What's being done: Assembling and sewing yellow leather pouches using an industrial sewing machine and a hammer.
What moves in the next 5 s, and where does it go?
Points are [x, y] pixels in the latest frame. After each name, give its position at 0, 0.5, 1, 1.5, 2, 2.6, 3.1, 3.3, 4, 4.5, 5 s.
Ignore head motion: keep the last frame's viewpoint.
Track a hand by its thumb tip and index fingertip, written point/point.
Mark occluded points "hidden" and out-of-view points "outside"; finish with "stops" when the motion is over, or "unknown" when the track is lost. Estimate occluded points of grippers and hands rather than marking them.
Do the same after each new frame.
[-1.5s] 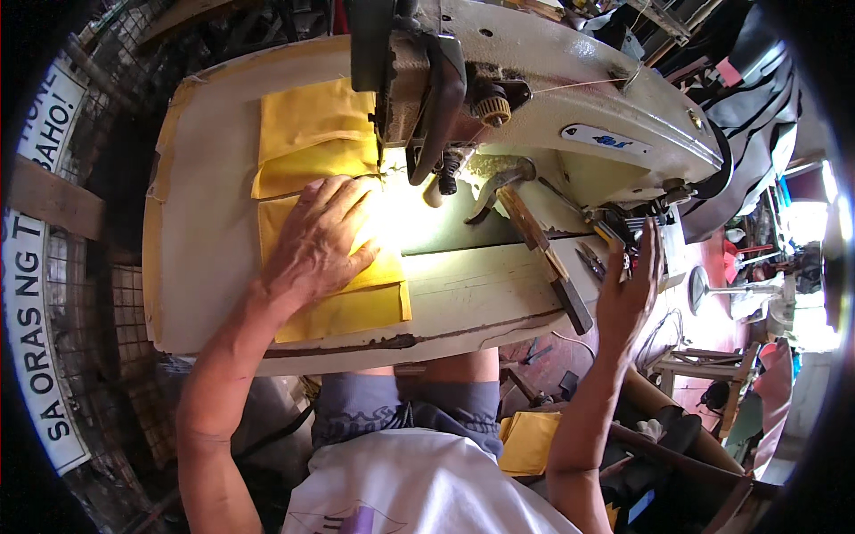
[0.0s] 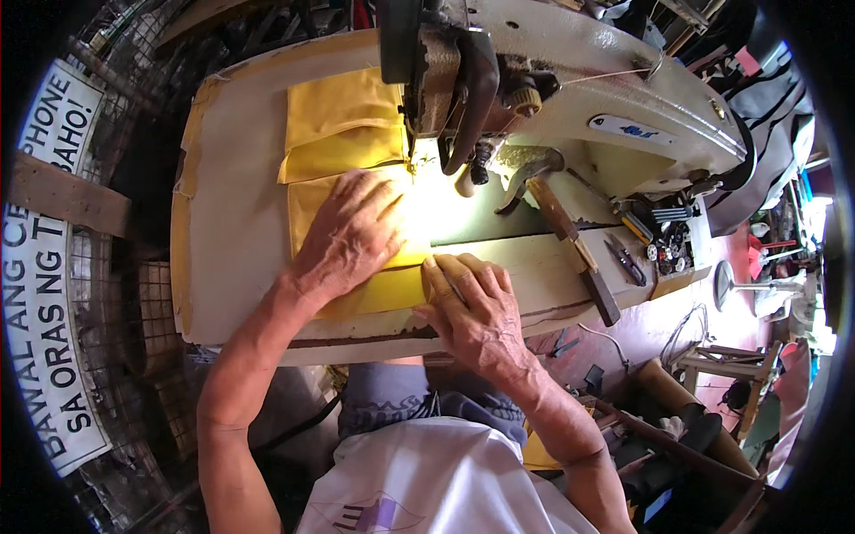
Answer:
yellow leather pouch: [358, 243] [354, 233] [357, 210] [357, 209] [357, 207] [358, 208] [357, 207] [357, 207] [352, 211] [356, 201] [353, 163]
left hand: [404, 232]/[410, 203] [402, 222]/[409, 194] [403, 236]/[414, 214] [403, 237]/[417, 222] [401, 253]/[421, 238] [394, 266]/[423, 251] [395, 265]/[424, 247] [396, 265]/[423, 246] [395, 263]/[423, 246] [396, 257]/[423, 237] [394, 222]/[415, 199]
right hand: [424, 311]/[433, 264] [421, 295]/[433, 251] [431, 290]/[442, 258] [438, 277]/[440, 256] [438, 292]/[437, 256] [454, 294]/[452, 263] [451, 305]/[438, 268] [452, 309]/[436, 268] [455, 316]/[436, 271] [443, 306]/[437, 268] [423, 267]/[429, 231]

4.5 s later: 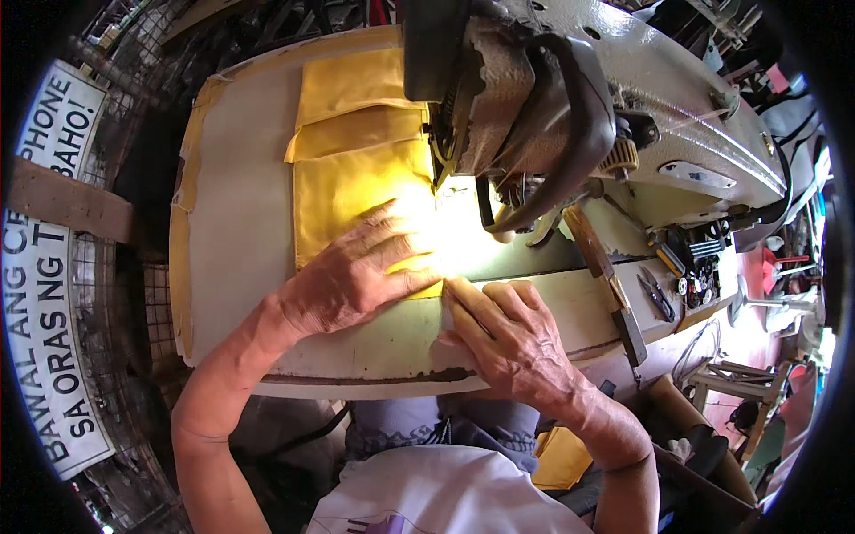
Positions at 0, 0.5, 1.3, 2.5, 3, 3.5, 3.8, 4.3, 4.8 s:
yellow leather pouch: [361, 104] [361, 104] [361, 104] [361, 104] [361, 104] [364, 45] [354, 51] [342, 56] [333, 306]
yellow leather pouch: [366, 224] [361, 178] [365, 161] [354, 154] [354, 149] stops
thread snips: [656, 294] [656, 294] [656, 294] [656, 294] [583, 197] [491, 112] [442, 77] [552, 166] [644, 280]
left hand: [411, 291]/[442, 270] [410, 252]/[434, 227] [405, 219]/[424, 203] [413, 202]/[428, 189] [415, 172]/[436, 160] [407, 66]/[414, 50] [393, 70]/[406, 54] [370, 55]/[385, 43] [269, 327]/[286, 333]
right hand: [460, 346]/[456, 307] [440, 304]/[448, 262] [443, 289]/[456, 228] [674, 271]/[694, 244] [662, 301]/[665, 283] [568, 122]/[560, 99] [457, 83]/[444, 68] [653, 261]/[657, 235] [533, 328]/[533, 299]

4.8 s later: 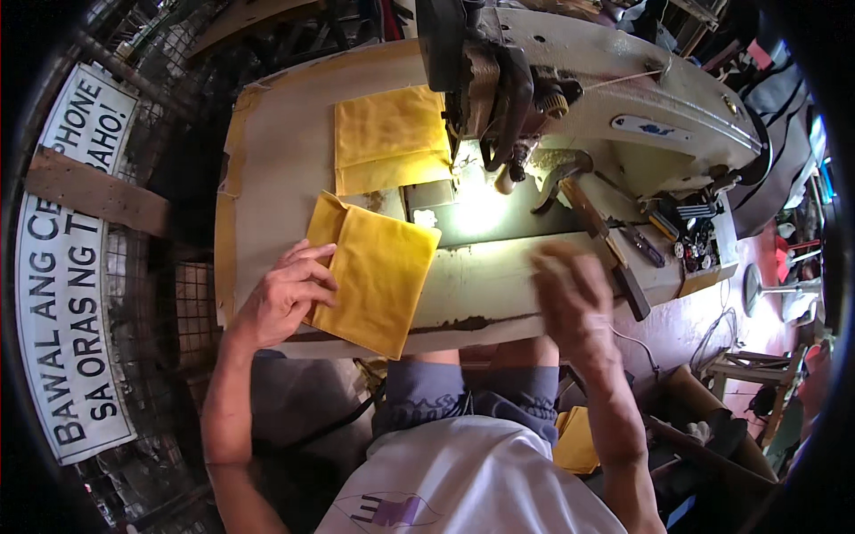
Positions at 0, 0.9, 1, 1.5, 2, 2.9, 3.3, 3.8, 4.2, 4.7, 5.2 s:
yellow leather pouch: [370, 276] [417, 274] [417, 275] [412, 277] [417, 277] [420, 268] [416, 264] [416, 257] [414, 258] [413, 254] [411, 249]
left hand: [315, 291]/[330, 295] [446, 279]/[476, 258] [445, 283]/[478, 258] [442, 284]/[479, 252] [441, 265]/[471, 232] [445, 255]/[455, 213] [442, 248]/[449, 208] [440, 241]/[444, 206] [438, 243]/[446, 209] [438, 241]/[443, 206] [435, 240]/[451, 214]
right hand: [544, 284]/[541, 256] [506, 284]/[501, 244] [504, 284]/[498, 244] [499, 278]/[492, 240] [494, 260]/[482, 224] [487, 246]/[476, 210] [512, 255]/[503, 222] [686, 239]/[701, 217] [685, 238]/[687, 221] [508, 278]/[507, 249] [477, 270]/[473, 240]

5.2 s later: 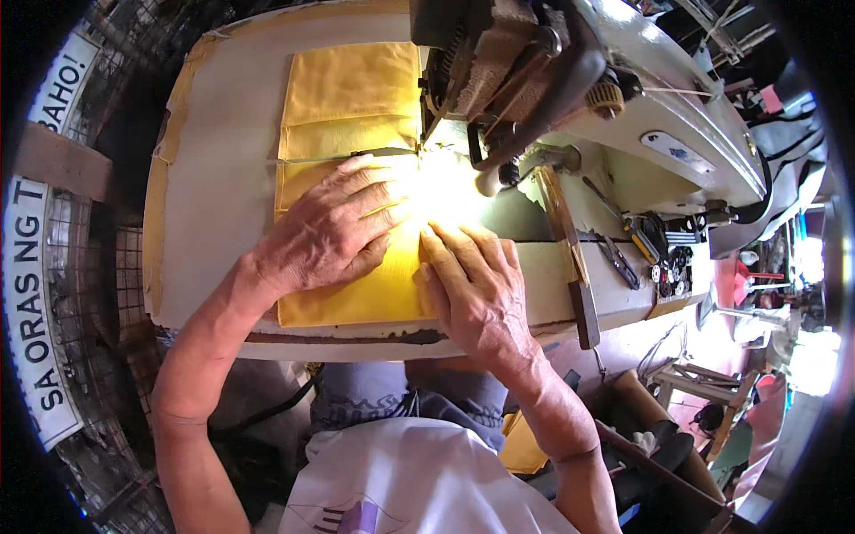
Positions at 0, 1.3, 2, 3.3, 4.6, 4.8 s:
yellow leather pouch: [355, 243] [359, 207] [364, 188] [352, 112] [323, 107] [330, 106]
left hand: [386, 231]/[408, 202] [398, 224]/[414, 184] [399, 227]/[411, 195] [399, 176]/[409, 136] [415, 153]/[423, 103] [411, 153]/[422, 107]
right hand: [433, 271]/[431, 237] [437, 239]/[438, 205] [445, 275]/[445, 252] [661, 262]/[683, 245] [751, 242]/[765, 232] [768, 197]/[775, 180]

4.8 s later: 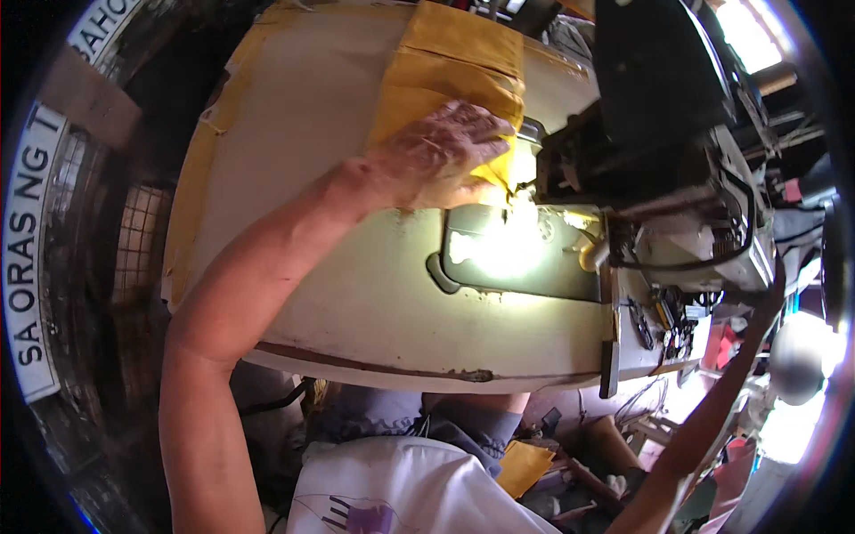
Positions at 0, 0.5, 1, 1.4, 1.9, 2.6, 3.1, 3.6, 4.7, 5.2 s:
yellow leather pouch: [445, 127] [315, 231] [275, 254] stops
yellow leather pouch: [465, 40] [433, 104] [434, 121] stops
thread snips: [640, 323] [640, 323] [644, 328] [588, 312] [432, 267] [646, 308] [621, 328] [610, 318] [635, 337] [677, 412]
metal bobbin case: hidden hidden hidden hidden hidden hidden hidden hidden [400, 395] [511, 254]
left hand: [491, 189]/[512, 146] [344, 304]/[363, 246] [387, 260]/[393, 227] [419, 221]/[414, 215] [431, 223]/[426, 215] [383, 357]/[399, 334] [391, 339]/[394, 329] [388, 351]/[391, 344] [395, 380]/[408, 381] [498, 251]/[517, 213]
right hand: [776, 280]/[785, 266] [761, 237]/[765, 218] [640, 328]/[649, 312] [591, 330]/[592, 308] [427, 264]/[443, 250] [621, 298]/[651, 285] [599, 309]/[623, 292] [609, 316]/[617, 300] [603, 309]/[616, 293] [529, 270]/[516, 242]

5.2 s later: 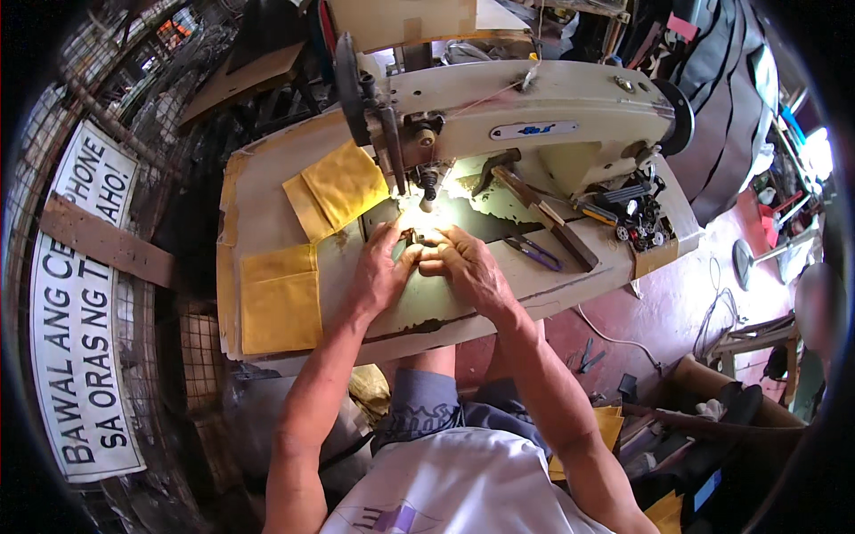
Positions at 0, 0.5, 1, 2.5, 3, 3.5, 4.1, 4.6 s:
metal bobbin case: [409, 236] [399, 232] hidden [336, 256] stops
small metal bobbin: hidden [439, 237] [466, 276] [466, 276] hidden hidden hidden hidden
strand of thread: hidden hidden [450, 217] [517, 308] [478, 231] [472, 250] [480, 238] [455, 239]
left hand: [413, 242]/[409, 212] [404, 244]/[400, 219] [343, 261]/[345, 238] [436, 322]/[458, 324] [409, 276]/[418, 265] [424, 287]/[442, 274] [466, 242]/[475, 245] [429, 237]/[436, 232]
right hand: [439, 243]/[427, 231] [436, 248]/[436, 236] [449, 236]/[455, 212] [577, 230]/[565, 230] [499, 232]/[501, 228] [486, 237]/[487, 234] [488, 234]/[491, 230] [470, 230]/[475, 228]

